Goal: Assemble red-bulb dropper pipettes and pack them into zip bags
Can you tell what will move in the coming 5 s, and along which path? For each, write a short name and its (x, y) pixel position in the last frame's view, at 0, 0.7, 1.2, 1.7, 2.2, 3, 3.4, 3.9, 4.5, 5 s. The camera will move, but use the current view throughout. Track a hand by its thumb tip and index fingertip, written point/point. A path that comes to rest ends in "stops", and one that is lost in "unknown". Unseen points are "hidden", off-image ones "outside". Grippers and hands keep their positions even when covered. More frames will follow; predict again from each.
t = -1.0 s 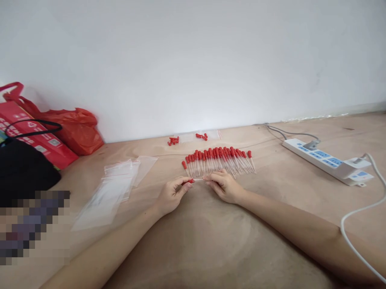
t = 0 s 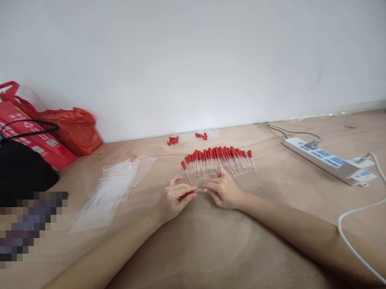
red-bulb dropper pipette: (196, 192) (193, 188) (180, 167) (183, 163) (184, 169) stops
clear zip bag: (101, 204) (101, 204) (101, 204) (101, 204) (101, 204) (101, 204) (101, 203) (104, 201) (201, 201) (201, 202)
left hand: (195, 194)/(198, 192) (194, 190)/(194, 187) (182, 163)/(177, 156) (189, 159)/(182, 152) (185, 166)/(183, 161) (178, 166)/(178, 165) (133, 185)/(120, 183) (131, 187)/(135, 182) (201, 215)/(208, 197) (193, 213)/(200, 190)
right hand: (205, 189)/(202, 192) (201, 187)/(202, 195) (204, 182)/(202, 180) (207, 182)/(204, 180) (206, 183)/(204, 182) (209, 183)/(205, 182) (213, 184)/(211, 186) (213, 184)/(210, 183) (223, 198)/(217, 197) (227, 238)/(208, 217)

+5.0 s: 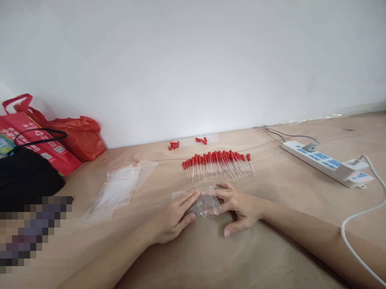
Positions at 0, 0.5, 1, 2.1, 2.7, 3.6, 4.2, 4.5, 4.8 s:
red-bulb dropper pipette: (251, 165) (251, 165) (252, 164) (208, 193) (197, 204) stops
red-bulb dropper pipette: hidden hidden hidden hidden hidden (214, 157) (226, 178) (210, 189) (201, 198)
right hand: (226, 241)/(207, 220) (225, 179)/(225, 182) (248, 157)/(251, 158) (222, 183)/(223, 181) (216, 188)/(212, 192) (213, 144)/(213, 148) (234, 165)/(235, 169) (217, 181)/(219, 181) (208, 187)/(209, 191)

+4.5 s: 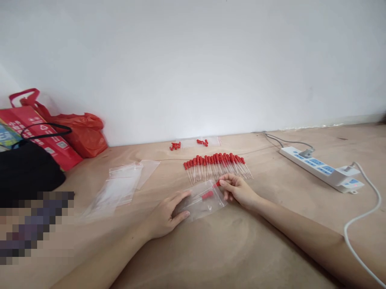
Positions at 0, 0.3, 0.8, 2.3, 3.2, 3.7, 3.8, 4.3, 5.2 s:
red-bulb dropper pipette: (212, 189) (203, 197) (200, 198) (200, 198) (200, 198) (200, 198) (200, 198) (200, 198) hidden
red-bulb dropper pipette: hidden hidden (230, 164) (206, 192) (199, 193) (199, 193) (199, 193) (199, 193) hidden
red-bulb dropper pipette: hidden hidden hidden hidden (226, 163) (230, 164) (230, 173) (224, 184) (200, 194)
right hand: (219, 181)/(221, 182) (210, 187)/(211, 191) (224, 157)/(223, 158) (215, 185)/(217, 182) (218, 154)/(220, 155) (233, 148)/(235, 154) (237, 155)/(239, 161) (231, 170)/(234, 176) (213, 200)/(214, 198)

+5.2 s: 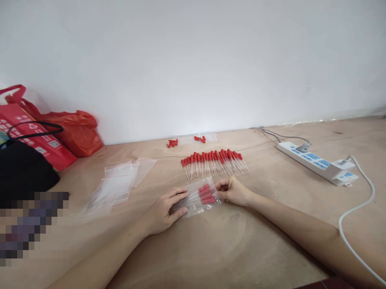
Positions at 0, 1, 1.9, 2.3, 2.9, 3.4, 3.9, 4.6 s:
red-bulb dropper pipette: hidden (234, 158) (215, 177) (209, 180) (199, 189) (196, 190) stops
left hand: (185, 209)/(190, 195) (185, 209)/(190, 196) (185, 209)/(190, 194) (185, 209)/(190, 193) (185, 209)/(189, 192) (185, 208)/(189, 192) (185, 208)/(190, 192) (184, 214)/(195, 203)
right hand: (210, 196)/(212, 194) (230, 145)/(231, 149) (224, 166)/(226, 171) (217, 170)/(221, 173) (204, 180)/(207, 183) (205, 184)/(207, 181) stops

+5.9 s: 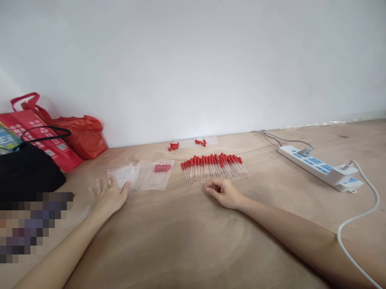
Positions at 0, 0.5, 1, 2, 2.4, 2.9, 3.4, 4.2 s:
clear zip bag: (112, 193) (114, 189) (200, 200) stops
red-bulb dropper pipette: hidden hidden hidden hidden (226, 164) (228, 160) (221, 183) (201, 202)
left hand: (128, 181)/(114, 178) (121, 183)/(120, 179) (206, 211)/(204, 191) (186, 214)/(192, 199) (186, 215)/(192, 199) (186, 215)/(192, 198) (185, 214)/(189, 194) (186, 216)/(191, 195)
right hand: (207, 190)/(205, 192) (208, 187)/(206, 189) (220, 192)/(222, 198) (219, 177)/(219, 180) (220, 153)/(222, 154) (229, 145)/(231, 151) (229, 168)/(232, 174) (218, 186)/(220, 189)

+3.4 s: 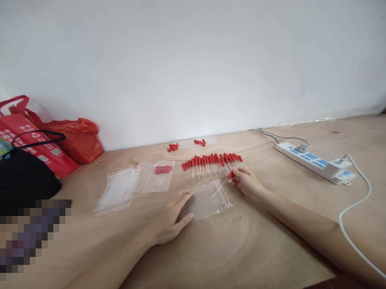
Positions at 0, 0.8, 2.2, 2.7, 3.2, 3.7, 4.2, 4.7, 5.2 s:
red-bulb dropper pipette: (224, 182) (207, 202) stops
red-bulb dropper pipette: hidden hidden (236, 171) (219, 183) (205, 199) stops
red-bulb dropper pipette: hidden hidden (214, 172) (214, 172) (214, 172) (213, 169) (230, 175) (214, 185) (204, 196)
right hand: (231, 167)/(234, 173) (221, 185)/(223, 188) (243, 155)/(243, 158) (227, 175)/(231, 176) (217, 185)/(216, 189) (209, 169)/(209, 164) (234, 164)/(237, 161) (218, 183)/(221, 182) (216, 187)/(216, 192)

